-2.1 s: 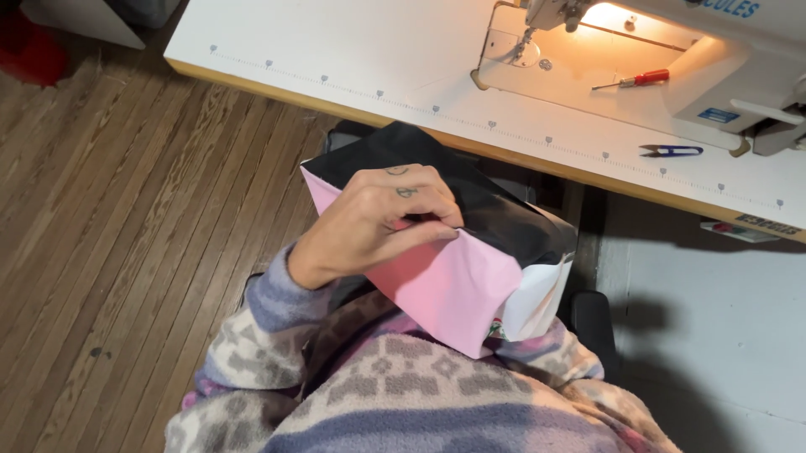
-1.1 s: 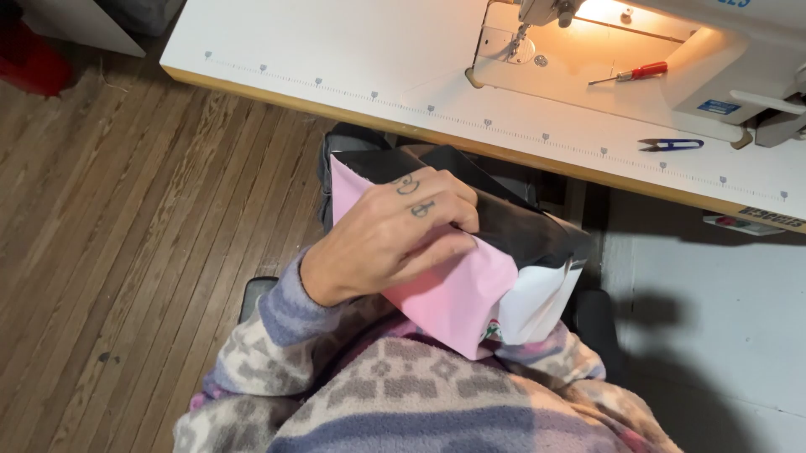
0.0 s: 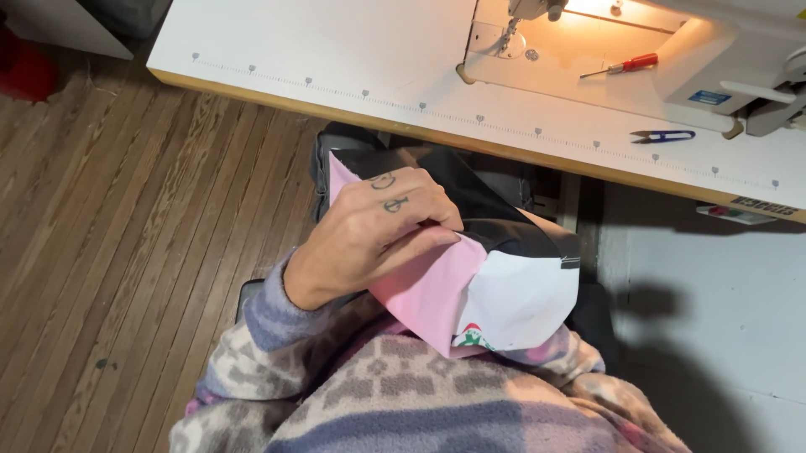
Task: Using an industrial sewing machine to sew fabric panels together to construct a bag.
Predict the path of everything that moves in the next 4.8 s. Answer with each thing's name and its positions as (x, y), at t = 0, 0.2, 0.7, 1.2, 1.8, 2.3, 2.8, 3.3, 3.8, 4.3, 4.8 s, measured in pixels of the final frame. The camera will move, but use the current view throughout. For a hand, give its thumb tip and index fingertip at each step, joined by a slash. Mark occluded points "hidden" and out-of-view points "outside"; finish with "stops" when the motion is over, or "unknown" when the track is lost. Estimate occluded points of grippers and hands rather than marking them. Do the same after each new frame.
pink, black and white fabric bag panels: (460, 252) (464, 253) (463, 257) (452, 252) (443, 261) (430, 252) (428, 260) (428, 266) (412, 246) (393, 210) (435, 231)
left hand: (456, 240)/(446, 224) (459, 244)/(449, 227) (466, 261)/(471, 237) (474, 274)/(480, 246) (469, 298)/(482, 271) (457, 274)/(468, 243) (452, 282)/(465, 247) (454, 287)/(469, 258) (449, 254)/(452, 226) (495, 189)/(488, 167) (498, 246)/(499, 223)

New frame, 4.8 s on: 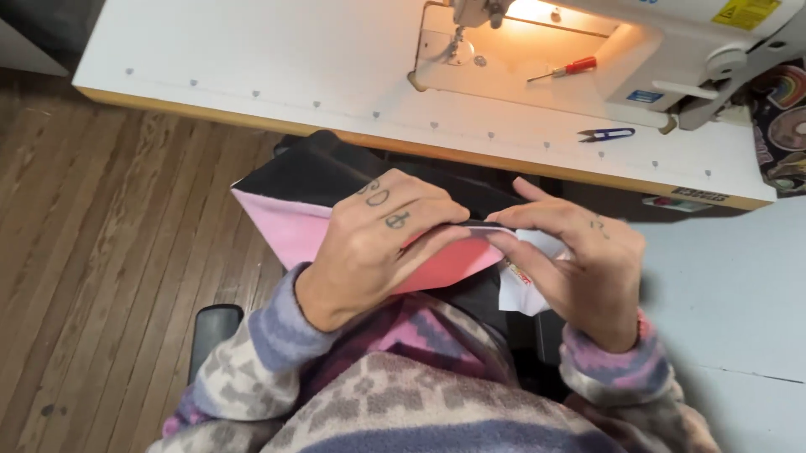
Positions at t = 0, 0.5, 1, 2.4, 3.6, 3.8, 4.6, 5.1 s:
pink, black and white fabric bag panels: (397, 220) (382, 203) (506, 239) (538, 252) (549, 255) (517, 245) (230, 104) (332, 131)
left hand: (460, 230)/(458, 207) (467, 230)/(462, 213) (362, 191)/(356, 173) (440, 234)/(437, 202) (444, 223)/(443, 203) (431, 203)/(431, 187) outside (407, 49)/(406, 42)
right hand: (493, 232)/(514, 210) (504, 225)/(513, 216) (723, 246)/(711, 242) (477, 227)/(482, 216) (455, 207)/(468, 204) (456, 202)/(472, 191) (409, 47)/(401, 54) (411, 74)/(413, 59)

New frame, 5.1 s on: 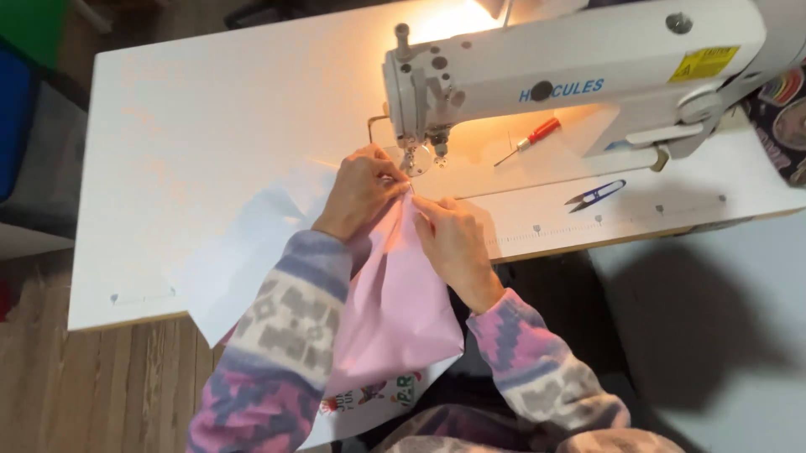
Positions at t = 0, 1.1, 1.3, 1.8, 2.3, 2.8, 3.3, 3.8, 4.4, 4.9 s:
pink, black and white fabric bag panels: (353, 296) (352, 260) (345, 265) (345, 275) (351, 273) (348, 282) (317, 286) (316, 281) (321, 284) (324, 270)
left hand: (407, 188)/(404, 180) (404, 173)/(399, 169) (408, 164)/(399, 164) (412, 182)/(395, 178) (417, 178)/(401, 173) (423, 200)/(407, 197) (415, 203)/(401, 201) (414, 200)/(400, 198) (417, 201)/(403, 198) (422, 185)/(411, 181)
right hand: (418, 218)/(416, 200) (437, 218)/(422, 177) (438, 219)/(424, 177) (435, 223)/(424, 178) (435, 217)/(426, 182) (521, 216)/(517, 195) (508, 226)/(501, 211) (510, 233)/(503, 217) (496, 224)/(485, 200) (511, 229)/(502, 204)

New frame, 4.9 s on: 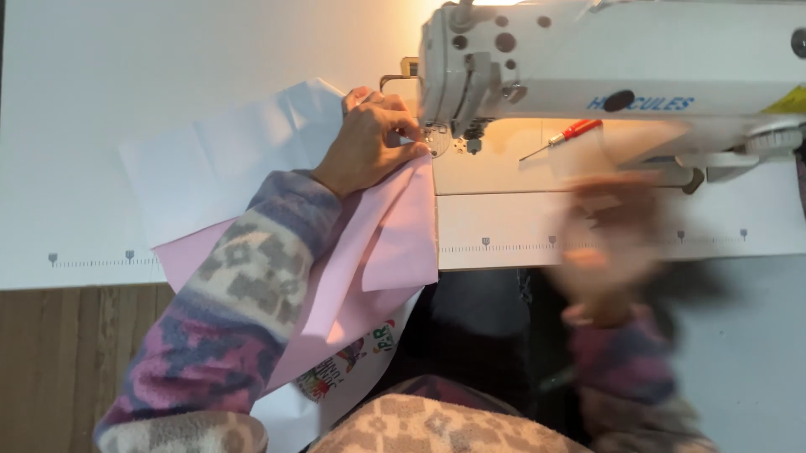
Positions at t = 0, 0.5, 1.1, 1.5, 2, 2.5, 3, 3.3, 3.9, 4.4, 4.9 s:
pink, black and white fabric bag panels: (309, 245) (329, 240) (324, 243) (325, 242) (321, 239) (299, 238) (297, 220) (286, 247) (296, 247) (299, 246) (299, 235)
left hand: (424, 153)/(413, 148) (418, 139)/(407, 133) (416, 134)/(405, 130) (420, 130)/(409, 131) (413, 145)/(406, 125) (356, 191)/(380, 164) (392, 190)/(413, 178) (409, 208)/(420, 177) (416, 207)/(426, 179) (411, 206)/(420, 177) (410, 200)/(422, 170)
right hand: (524, 219)/(520, 193) (430, 203)/(426, 167) (426, 199)/(425, 162) (425, 203)/(424, 164) (421, 226)/(423, 191) (413, 283)/(423, 250) (414, 295)/(425, 264) (427, 309)/(432, 291) (445, 324)/(432, 333) (450, 325)/(428, 325) (452, 320)/(430, 318)

